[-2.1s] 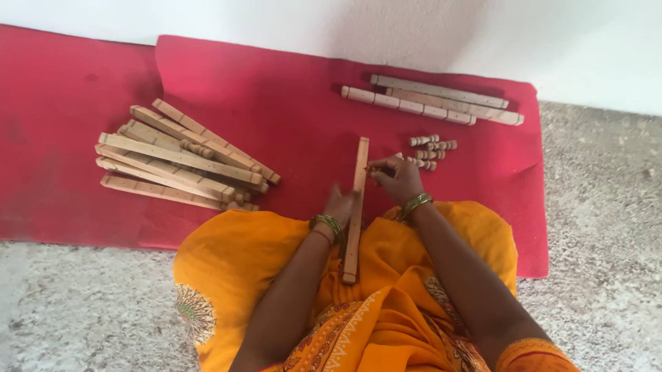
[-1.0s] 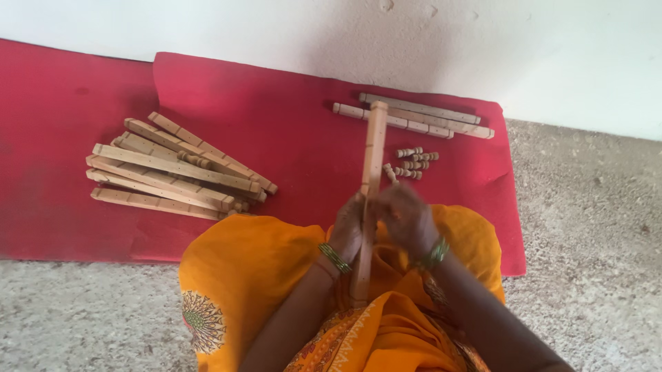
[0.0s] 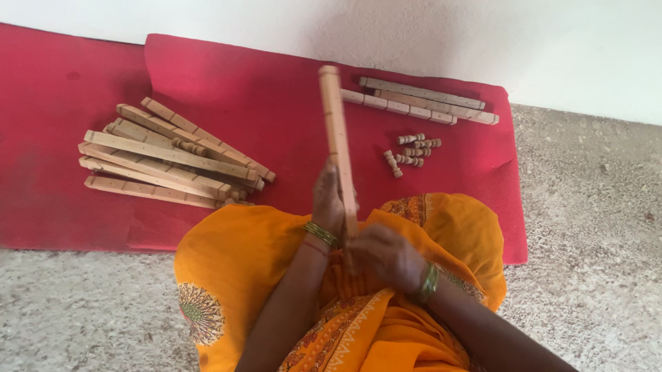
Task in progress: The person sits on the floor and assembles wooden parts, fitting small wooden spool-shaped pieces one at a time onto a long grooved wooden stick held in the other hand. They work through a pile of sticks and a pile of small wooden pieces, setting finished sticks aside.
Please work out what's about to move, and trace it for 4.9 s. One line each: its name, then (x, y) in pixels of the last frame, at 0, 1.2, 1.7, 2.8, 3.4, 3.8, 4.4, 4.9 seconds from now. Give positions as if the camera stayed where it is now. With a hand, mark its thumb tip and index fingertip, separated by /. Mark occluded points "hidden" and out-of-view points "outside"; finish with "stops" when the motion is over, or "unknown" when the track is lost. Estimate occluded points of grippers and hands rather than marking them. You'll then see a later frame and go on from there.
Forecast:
long grooved wooden stick: (341, 170) (333, 165) (370, 180) (321, 154) (335, 103) (318, 94) (315, 95) (316, 101)
small brownish-orange rag: (351, 245) (352, 262) (380, 124) (381, 184) (366, 146) (305, 98) (340, 134) (297, 100)
left hand: (331, 169)/(348, 165) (320, 162)/(327, 147) (357, 181)/(374, 168) (339, 156)/(322, 134) (344, 102)/(333, 86) (283, 73)/(299, 83) (282, 75)/(294, 83) (280, 89)/(288, 74)
right hand: (358, 251)/(351, 245) (368, 272)/(355, 267) (381, 120)/(377, 122) (384, 190)/(381, 185) (369, 147)/(366, 144) (307, 112)/(308, 101) (341, 134)/(339, 131) (305, 114)/(303, 106)

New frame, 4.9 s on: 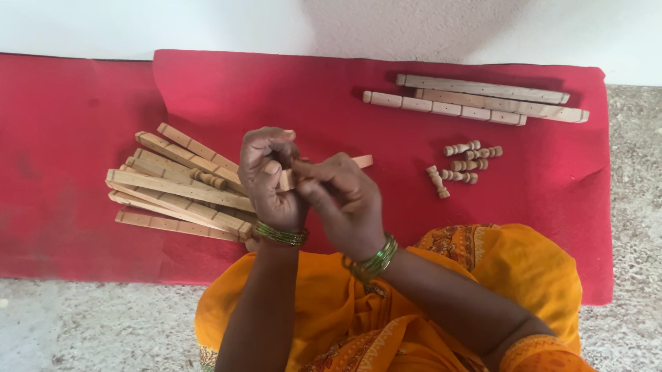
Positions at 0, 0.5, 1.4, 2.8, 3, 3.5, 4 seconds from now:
long grooved wooden stick: (323, 173) (317, 167) (324, 166) (332, 168) (346, 172) (364, 176) (341, 169)
small brownish-orange rag: (298, 169) (363, 160) (345, 162) (366, 161) (365, 162) (361, 185) (372, 156)
left hand: (272, 164)/(284, 140) (263, 158)/(280, 141) (261, 158)/(284, 141) (276, 160)/(306, 174) (302, 171)/(332, 181) (324, 188)/(350, 170) (276, 165)/(310, 151)
right hand: (310, 187)/(306, 175) (363, 156)/(359, 153) (347, 160)/(342, 156) (370, 157)/(365, 152) (368, 157)/(364, 153) (360, 180)/(361, 184) (375, 152)/(371, 150)

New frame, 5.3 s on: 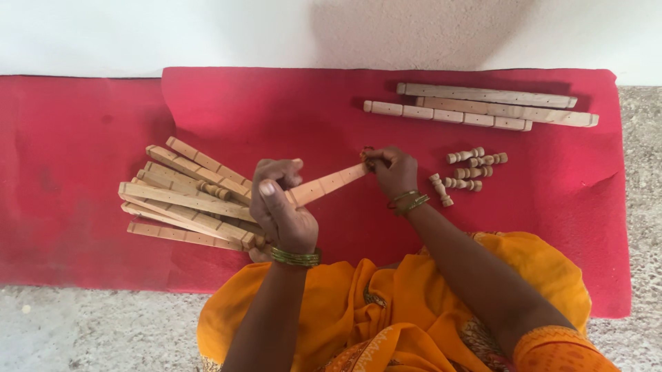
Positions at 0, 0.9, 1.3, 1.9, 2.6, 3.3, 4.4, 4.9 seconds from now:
long grooved wooden stick: (325, 185) (325, 177) (343, 189) (333, 185) (341, 186) (322, 175) (325, 191) (312, 175)
small brownish-orange rag: (367, 158) (356, 165) (333, 202) (369, 160) (332, 201) (377, 160) (329, 190) (371, 166)
left hand: (260, 180)/(298, 169) (280, 181)/(263, 160) (308, 207)/(318, 188) (287, 189)/(298, 171) (309, 202)/(320, 184) (265, 173)/(268, 146) (264, 196)/(293, 188) (259, 188)/(249, 145)
right hand: (373, 158)/(367, 152) (361, 162)/(356, 156) (339, 213)/(337, 212) (372, 156)/(369, 151) (338, 208)/(340, 211) (381, 157)/(375, 148) (329, 195)/(327, 195) (374, 165)/(368, 158)

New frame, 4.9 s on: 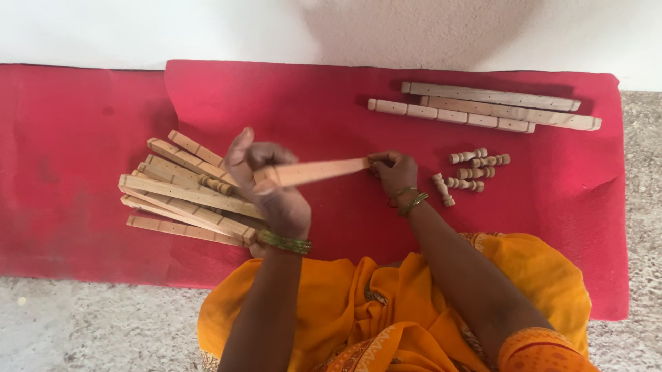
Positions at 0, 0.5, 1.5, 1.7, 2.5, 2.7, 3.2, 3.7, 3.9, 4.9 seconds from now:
long grooved wooden stick: (316, 170) (270, 132) (207, 184) stops
long grooved wooden stick: (451, 116) (452, 116) (461, 122) (463, 122) (459, 132) (460, 133) (450, 133) (416, 166) (422, 211) (390, 214)
small brownish-orange rag: (372, 164) hidden hidden hidden hidden (467, 128) (448, 139) (420, 156) (422, 209) (391, 243)
left hand: (263, 181)/(253, 138) (307, 135)/(298, 126) (242, 191)/(198, 182) (286, 172)/(247, 155) (368, 205)/(347, 176) (371, 206)/(351, 175) (379, 207)/(363, 176) (409, 236)/(378, 187) (416, 268)/(392, 220) (379, 212)/(395, 223)
right hand: (375, 163)/(370, 156) (462, 135)/(456, 112) (469, 139)/(470, 116) (472, 140)/(473, 117) (469, 156)/(463, 146) (475, 120)/(469, 120) (451, 130)/(453, 121) (409, 173)/(409, 160) (413, 223)/(411, 209) (402, 259)/(393, 254)

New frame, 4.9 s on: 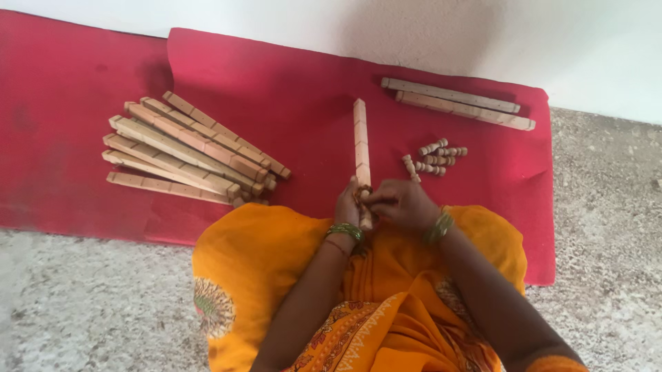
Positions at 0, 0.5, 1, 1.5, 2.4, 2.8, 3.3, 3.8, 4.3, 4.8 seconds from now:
long grooved wooden stick: (363, 165) (366, 158) (365, 159) (362, 161) (370, 168) (396, 163) (409, 173) (373, 165) (382, 160) (369, 153)
small brownish-orange rag: (362, 194) (365, 188) (371, 191) (367, 195) (367, 229) (389, 199) (420, 138) (382, 145) (386, 146) (376, 154)
left hand: (352, 178)/(365, 188) (360, 183)/(372, 178) (367, 184)/(371, 171) (350, 180)/(367, 183) (357, 205)/(371, 192) (372, 212)/(392, 202) (380, 221)/(394, 204) (372, 214)/(368, 189) (380, 219)/(367, 185) (370, 216)/(355, 183)
right hand: (370, 208)/(363, 204) (371, 187)/(356, 169) (367, 179)/(365, 178) (371, 192)/(365, 186) (372, 236)/(370, 233) (394, 197)/(393, 191) (429, 134)/(429, 134) (386, 138)/(386, 143) (390, 139)/(386, 139) (376, 150)/(374, 151)

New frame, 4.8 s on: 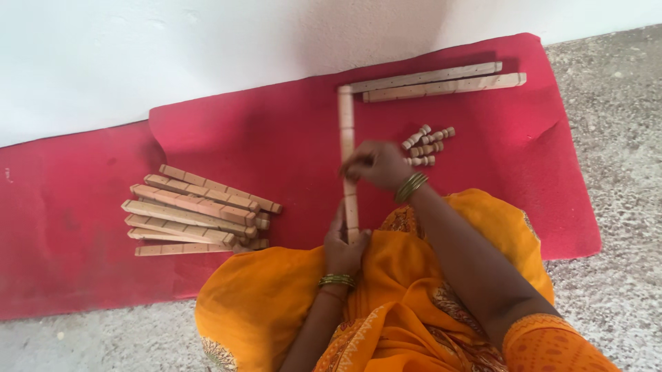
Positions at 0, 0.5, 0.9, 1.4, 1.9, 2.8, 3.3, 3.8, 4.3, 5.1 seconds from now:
long grooved wooden stick: (349, 168) (353, 163) (372, 164) (332, 168) (361, 157) (358, 160) (367, 163) (362, 164) (363, 166) (345, 172)
small brownish-orange rag: (349, 172) (356, 158) (377, 131) (336, 206) (360, 149) (354, 161) (364, 148) (362, 155) (359, 158) (350, 194)
left hand: (367, 231)/(345, 201) (357, 229)/(343, 201) (366, 231)/(352, 202) (339, 214)/(342, 205) (374, 225)/(367, 206) (374, 229)/(356, 200) (377, 233)/(364, 204) (375, 235)/(365, 209) (379, 238)/(363, 208) (365, 231)/(360, 207)
right hand: (348, 167)/(345, 169) (355, 149)/(352, 152) (375, 125)/(372, 125) (341, 204)/(339, 203) (365, 138)/(367, 141) (358, 150)/(359, 154) (368, 138)/(370, 142) (366, 144)/(368, 147) (363, 147)/(364, 153) (351, 188)/(350, 189)

